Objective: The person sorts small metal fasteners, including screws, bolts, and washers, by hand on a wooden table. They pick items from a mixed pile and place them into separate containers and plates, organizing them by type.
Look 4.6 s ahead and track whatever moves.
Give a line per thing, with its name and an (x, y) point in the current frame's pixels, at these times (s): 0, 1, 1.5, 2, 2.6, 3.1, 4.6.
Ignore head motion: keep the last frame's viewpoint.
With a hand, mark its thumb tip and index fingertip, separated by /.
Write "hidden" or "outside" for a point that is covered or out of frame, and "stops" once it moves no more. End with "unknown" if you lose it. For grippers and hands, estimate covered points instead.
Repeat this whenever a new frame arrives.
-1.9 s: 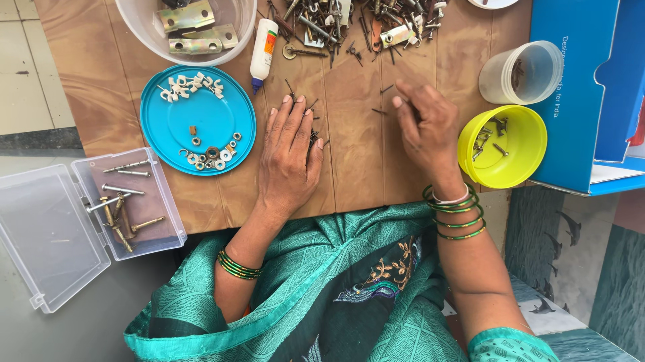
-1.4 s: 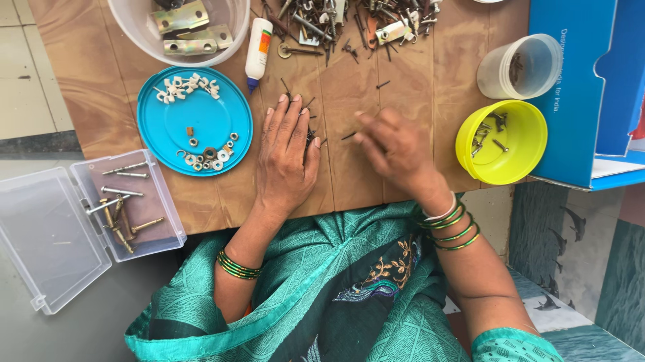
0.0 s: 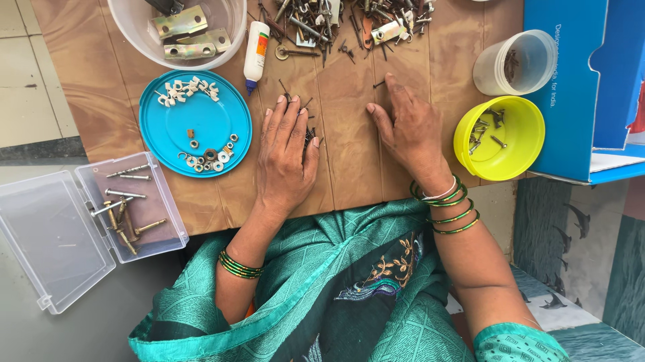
small dark nail: (379, 84) (329, 109) hidden hidden hidden hidden hidden
bunch of small dark screws and nails: (346, 50) (346, 50) (346, 50) (348, 72) (352, 97) stops
right hand: (370, 106)/(388, 75) (333, 127)/(332, 100) (345, 96)/(336, 87) (331, 75)/(320, 52) (379, 113)/(373, 101) (370, 114)/(371, 102) (326, 142)/(310, 124)

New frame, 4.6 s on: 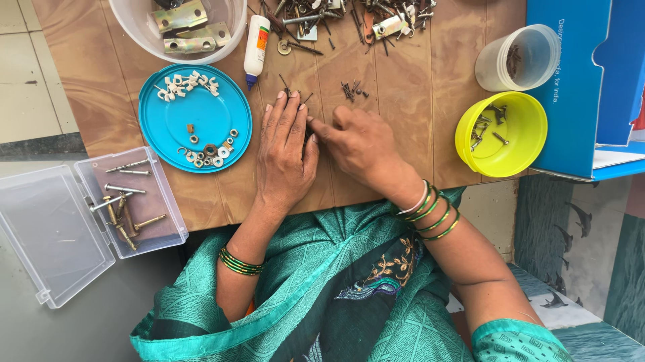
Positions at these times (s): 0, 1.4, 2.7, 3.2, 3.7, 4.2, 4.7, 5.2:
right hand: (328, 138)/(311, 120) (327, 138)/(317, 119) (320, 126)/(324, 127) (352, 121)/(351, 109) (349, 124)/(343, 104) (357, 120)/(359, 98) (338, 125)/(333, 105) (321, 134)/(309, 116)

